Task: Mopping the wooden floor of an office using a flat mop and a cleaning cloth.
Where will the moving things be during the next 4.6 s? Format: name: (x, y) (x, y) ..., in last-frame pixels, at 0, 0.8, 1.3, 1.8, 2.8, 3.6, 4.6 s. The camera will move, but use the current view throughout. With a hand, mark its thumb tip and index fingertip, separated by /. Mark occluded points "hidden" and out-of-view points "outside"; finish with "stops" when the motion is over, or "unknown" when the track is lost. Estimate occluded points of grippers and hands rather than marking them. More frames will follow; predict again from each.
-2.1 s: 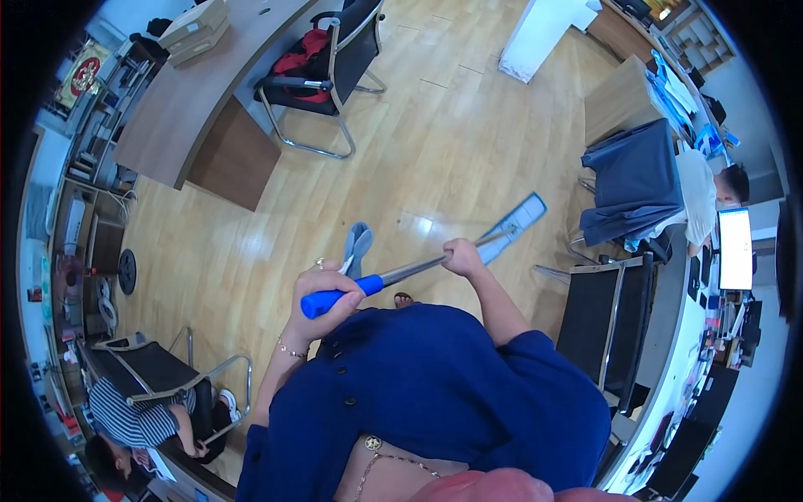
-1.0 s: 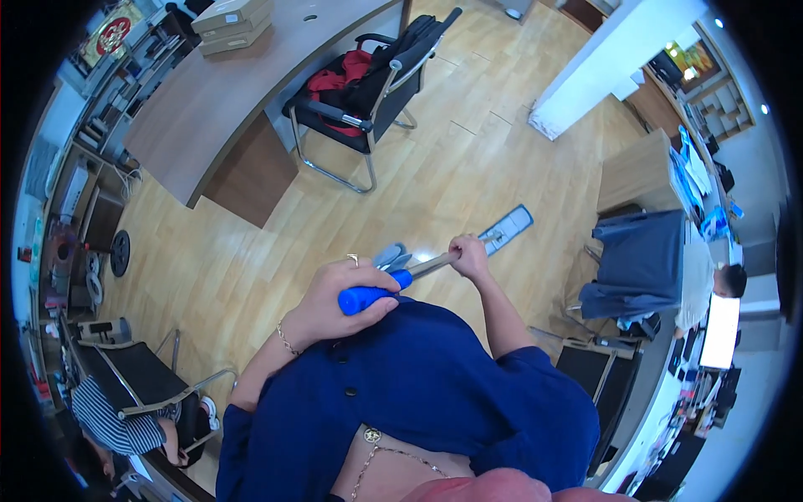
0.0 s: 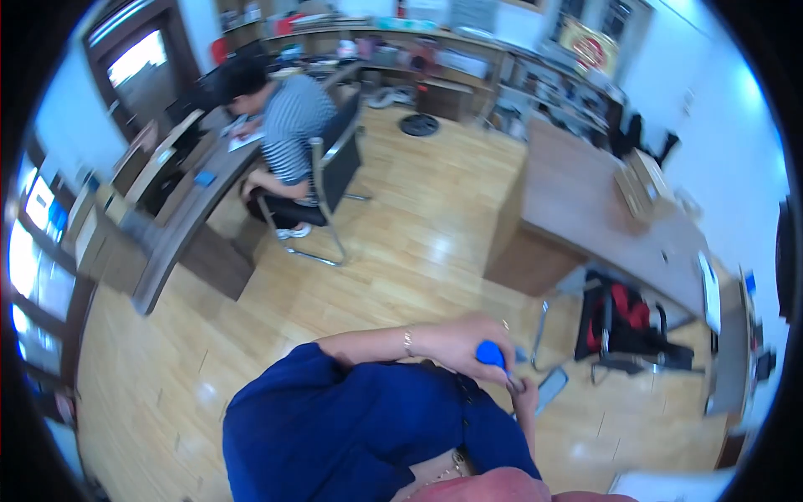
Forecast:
flat mop with metal pole and blue grip: (546, 392) (483, 376) (488, 375) (483, 375) (481, 374) (496, 406) (482, 425)
light blue cloth face mask: (519, 355) hidden hidden hidden hidden (459, 401) (485, 440)
left hand: (500, 380)/(506, 368) (417, 369)/(424, 357) (416, 372)/(423, 360) (413, 368)/(417, 358) (400, 364)/(409, 353) (412, 442)/(463, 440) (446, 481)/(476, 485)
right hand: (513, 386)/(518, 385) (472, 382)/(476, 377) (474, 386)/(481, 381) (473, 380)/(478, 378) (469, 384)/(475, 383) (466, 424)/(478, 423) outside

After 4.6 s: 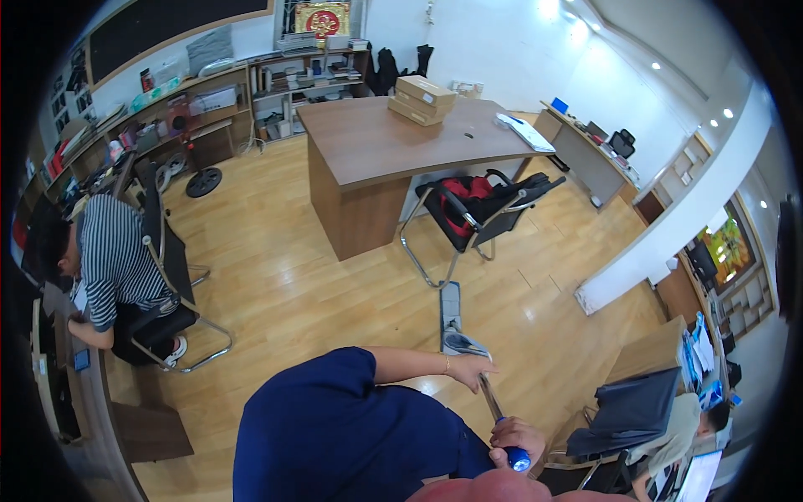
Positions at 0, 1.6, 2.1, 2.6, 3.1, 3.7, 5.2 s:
flat mop with metal pole and blue grip: (452, 326) (288, 274) (287, 231) (275, 184) (252, 152) (243, 156) (198, 159)
light blue cloth face mask: (464, 344) hidden (365, 307) (246, 319) (250, 321) (248, 261) (241, 179)
left hand: (476, 393)/(496, 374) (372, 398)/(370, 393) (351, 318)/(359, 313) (267, 313)/(266, 321) (253, 320)/(253, 328) (265, 249)/(265, 251) (243, 193)/(242, 193)
right hand: (487, 450)/(498, 444) (452, 458)/(457, 445) (416, 384)/(414, 383) (365, 260)/(367, 260) (299, 198)/(301, 199) (301, 216)/(303, 212) (251, 174)/(252, 173)

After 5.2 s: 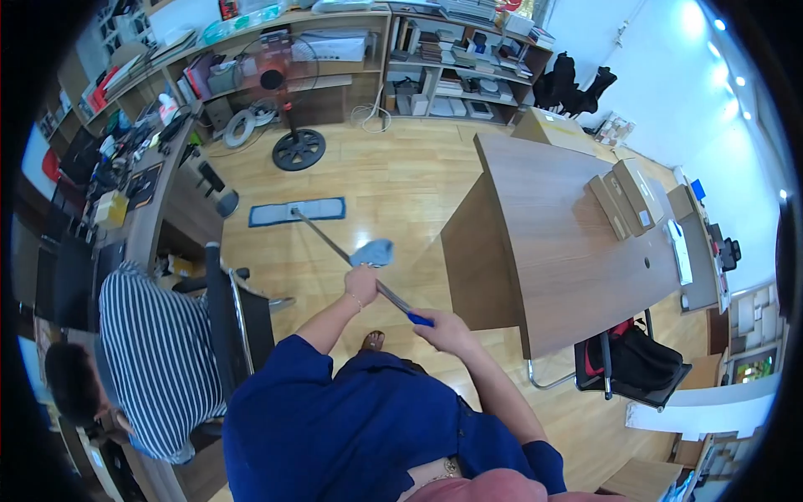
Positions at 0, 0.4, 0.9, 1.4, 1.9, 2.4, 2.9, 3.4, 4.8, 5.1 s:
flat mop with metal pole and blue grip: (297, 212) (319, 199) (394, 176) (396, 122) (399, 160) (404, 236) (340, 204) (268, 217) (430, 361) (428, 366)
light blue cloth face mask: (373, 254) (384, 272) (458, 297) (347, 269) (381, 285) (471, 353) (427, 254) (329, 242) (471, 351) (468, 355)
left hand: (373, 283)/(372, 280) (403, 303)/(400, 302) (447, 294)/(446, 293) (388, 273)/(386, 272) (409, 307)/(411, 296) (491, 360)/(488, 355) (429, 281)/(424, 279) (354, 265)/(347, 266) (485, 378)/(477, 375) (479, 381)/(477, 379)
right hand: (417, 331)/(414, 314) (464, 357)/(452, 341) (476, 359)/(483, 339) (421, 205)/(421, 204) (481, 334)/(484, 317) (591, 445)/(593, 440) (561, 328)/(558, 325) (442, 309)/(429, 297) outside outside

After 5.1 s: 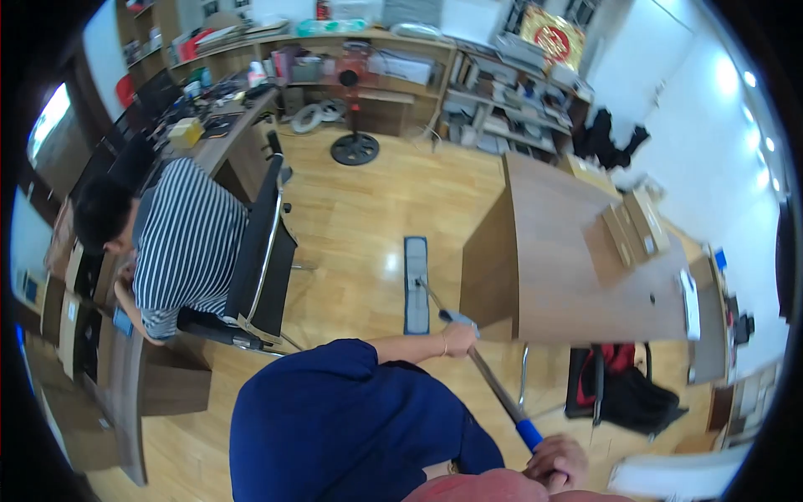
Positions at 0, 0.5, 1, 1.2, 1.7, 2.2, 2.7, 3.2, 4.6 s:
flat mop with metal pole and blue grip: (417, 285) (372, 331) (340, 387) (362, 439) hidden outside outside outside outside
light blue cloth face mask: (459, 320) (402, 358) (365, 381) (385, 414) outside outside outside outside outside
left hand: (465, 349)/(463, 348) (407, 387)/(399, 381) (362, 407)/(358, 404) (380, 434)/(377, 432) outside outside outside outside outside
right hand: (548, 483)/(541, 462) outside outside outside unknown

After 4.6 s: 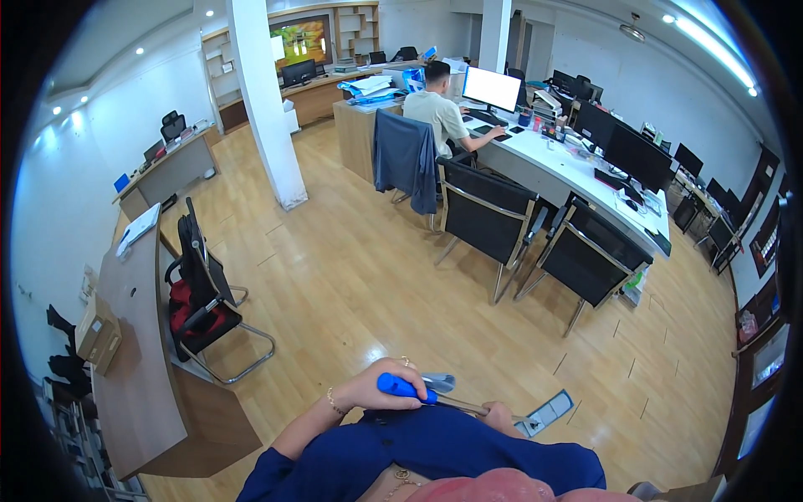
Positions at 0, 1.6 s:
flat mop with metal pole and blue grip: (537, 420) (442, 404)
light blue cloth face mask: (437, 382) outside
left hand: (421, 408)/(424, 401) outside
right hand: (478, 414)/(481, 417) (380, 463)/(384, 459)

